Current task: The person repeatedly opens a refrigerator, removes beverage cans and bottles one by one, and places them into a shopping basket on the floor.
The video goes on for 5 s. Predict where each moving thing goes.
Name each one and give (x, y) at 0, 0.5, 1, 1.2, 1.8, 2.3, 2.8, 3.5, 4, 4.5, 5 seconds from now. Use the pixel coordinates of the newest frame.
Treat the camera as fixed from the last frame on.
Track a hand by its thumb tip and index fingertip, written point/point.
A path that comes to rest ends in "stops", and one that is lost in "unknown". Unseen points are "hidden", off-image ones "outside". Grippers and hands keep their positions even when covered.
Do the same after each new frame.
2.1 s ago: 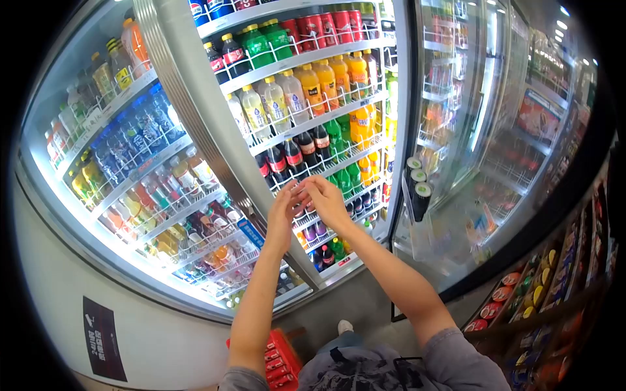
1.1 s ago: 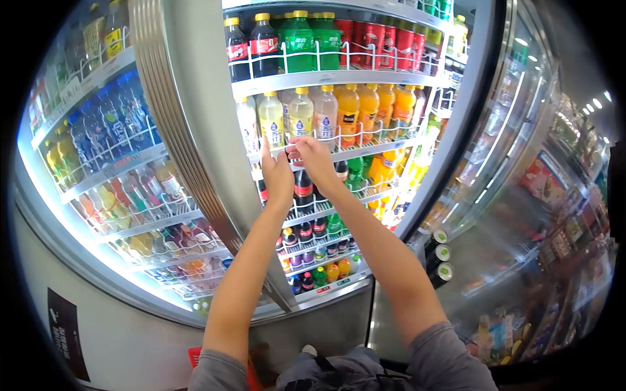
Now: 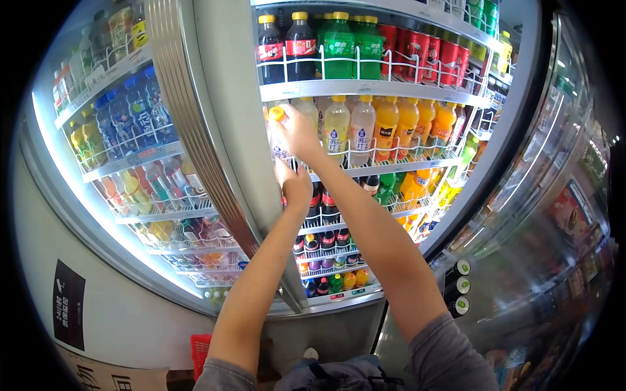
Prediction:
pale pink soda water bottle: (280, 135) (302, 145) (365, 225) (360, 251) (305, 320) (232, 351) (179, 349) (195, 385) (211, 386) (218, 389) outside
left hand: (300, 165)/(275, 154) (326, 182)/(289, 166) (365, 255)/(354, 227) (363, 279)/(353, 252) (312, 341)/(302, 317) (248, 371)/(237, 352) (193, 361)/(185, 349) (205, 388)/(204, 387) (218, 386)/(219, 388) (225, 388)/(229, 390) (229, 390)/outside
right hand: (268, 123)/(277, 110) (310, 129)/(324, 112) (381, 196)/(382, 189) (366, 241)/(375, 218) (300, 322)/(302, 289) (230, 350)/(226, 328) (172, 346)/(171, 333) (193, 387)/(190, 378) (212, 387)/(211, 383) (222, 389)/(218, 384) outside/(220, 386)

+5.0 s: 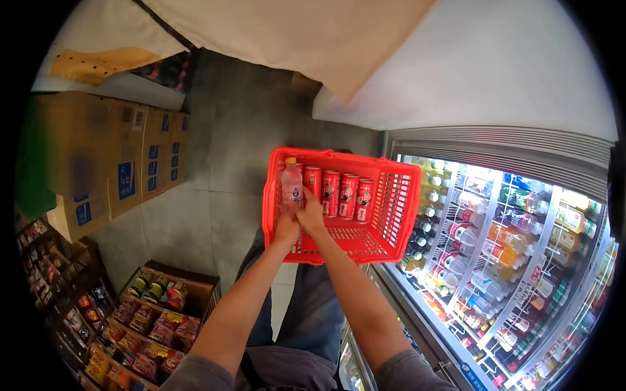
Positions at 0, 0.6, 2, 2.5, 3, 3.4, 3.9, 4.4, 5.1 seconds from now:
pale pink soda water bottle: (291, 188) (293, 205) hidden hidden hidden hidden hidden hidden hidden
left hand: (298, 213)/(286, 198) (324, 237)/(316, 216) unknown
right hand: (292, 201)/(302, 185) (355, 240)/(356, 226) outside outside outside outside outside unknown

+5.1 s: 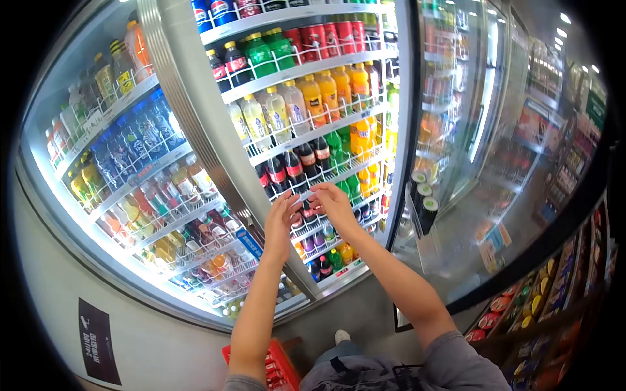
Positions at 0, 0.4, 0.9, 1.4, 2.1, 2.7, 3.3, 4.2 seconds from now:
yellow-label soda water bottle: (255, 119) (255, 119) (255, 119) (253, 117) (258, 117) (287, 117) (310, 134) (297, 183)
left hand: (283, 200)/(292, 193) (274, 147)/(270, 139) (265, 128)/(251, 123) (260, 117)/(243, 120) (267, 123)/(247, 117) (294, 135)/(285, 125) (306, 145)/(306, 136) (291, 199)/(294, 191)
right hand: (317, 191)/(312, 189) (290, 142)/(285, 143) (266, 110)/(264, 108) (257, 103)/(258, 95) (253, 106)/(255, 95) (276, 94)/(285, 92) (311, 136)/(313, 129) (307, 185)/(302, 175)

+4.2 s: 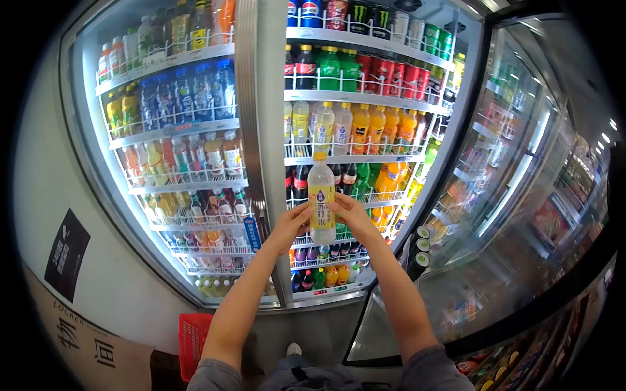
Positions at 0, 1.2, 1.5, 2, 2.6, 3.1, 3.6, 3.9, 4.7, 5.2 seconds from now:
yellow-label soda water bottle: (321, 198) (161, 265) (156, 306) (192, 349) (220, 359) (227, 364) (221, 364) stops
left hand: (311, 210)/(315, 204) (145, 280)/(148, 272) (141, 318)/(143, 311) (177, 354)/(179, 350) (207, 364)/(207, 363) (220, 366)/(216, 367) (215, 366)/(211, 366) (188, 361)/(186, 359) (189, 235)/(197, 228) (283, 180)/(291, 173)
right hand: (330, 204)/(328, 193) (153, 270)/(149, 263) (146, 306)/(144, 300) (177, 344)/(175, 342) (206, 358)/(202, 355) (215, 362)/(211, 357) (208, 361)/(204, 355) (192, 347)/(192, 346) (218, 220)/(209, 224) (326, 162)/(320, 159)

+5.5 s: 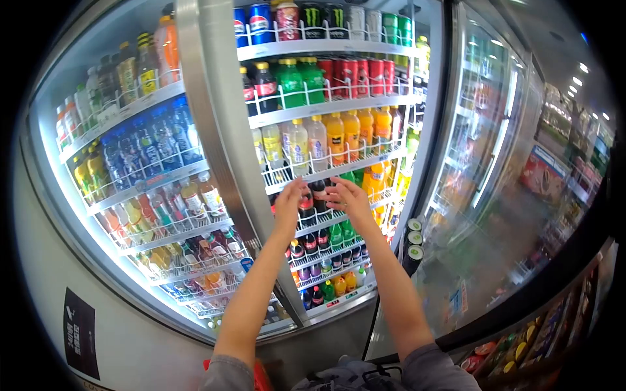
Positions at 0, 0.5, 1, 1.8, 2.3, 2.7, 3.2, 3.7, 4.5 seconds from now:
yellow-label soda water bottle: (298, 147) (298, 147) (299, 145) (304, 140) (308, 150) (294, 169) (205, 229) (136, 336) outside
left hand: (299, 188)/(300, 179) (293, 157)/(294, 151) (288, 146)/(287, 139) (294, 142)/(294, 136) (309, 162)/(293, 142) (298, 189)/(276, 160) (208, 254)/(188, 223) (153, 357)/(128, 338) outside
right hand: (340, 184)/(333, 179) (329, 159)/(322, 158) (311, 145)/(309, 140) (309, 147)/(310, 139) (318, 149)/(318, 141) (306, 168)/(305, 161) (221, 259)/(213, 212) (155, 355)/(134, 323) outside

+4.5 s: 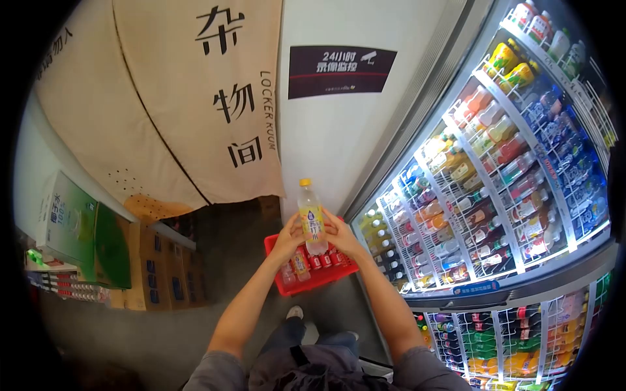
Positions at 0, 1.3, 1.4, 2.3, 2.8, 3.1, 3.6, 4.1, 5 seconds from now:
yellow-label soda water bottle: (311, 217) (311, 257) (310, 257) (312, 248) hidden hidden hidden hidden hidden
left hand: (310, 234)/(301, 212) (312, 265)/(307, 261) (312, 264)/(307, 260) (319, 255)/(319, 250) (403, 219)/(407, 216) (498, 265)/(504, 263) (547, 341)/(551, 335) (537, 360)/(541, 355) (572, 311)/(573, 305)
right hand: (319, 236)/(323, 209) (317, 263)/(318, 252) (316, 261)/(317, 251) (334, 252)/(335, 246) (421, 238)/(417, 231) (509, 279)/(502, 269) (553, 352)/(554, 343) (533, 385)/(535, 378) (563, 335)/(566, 331)

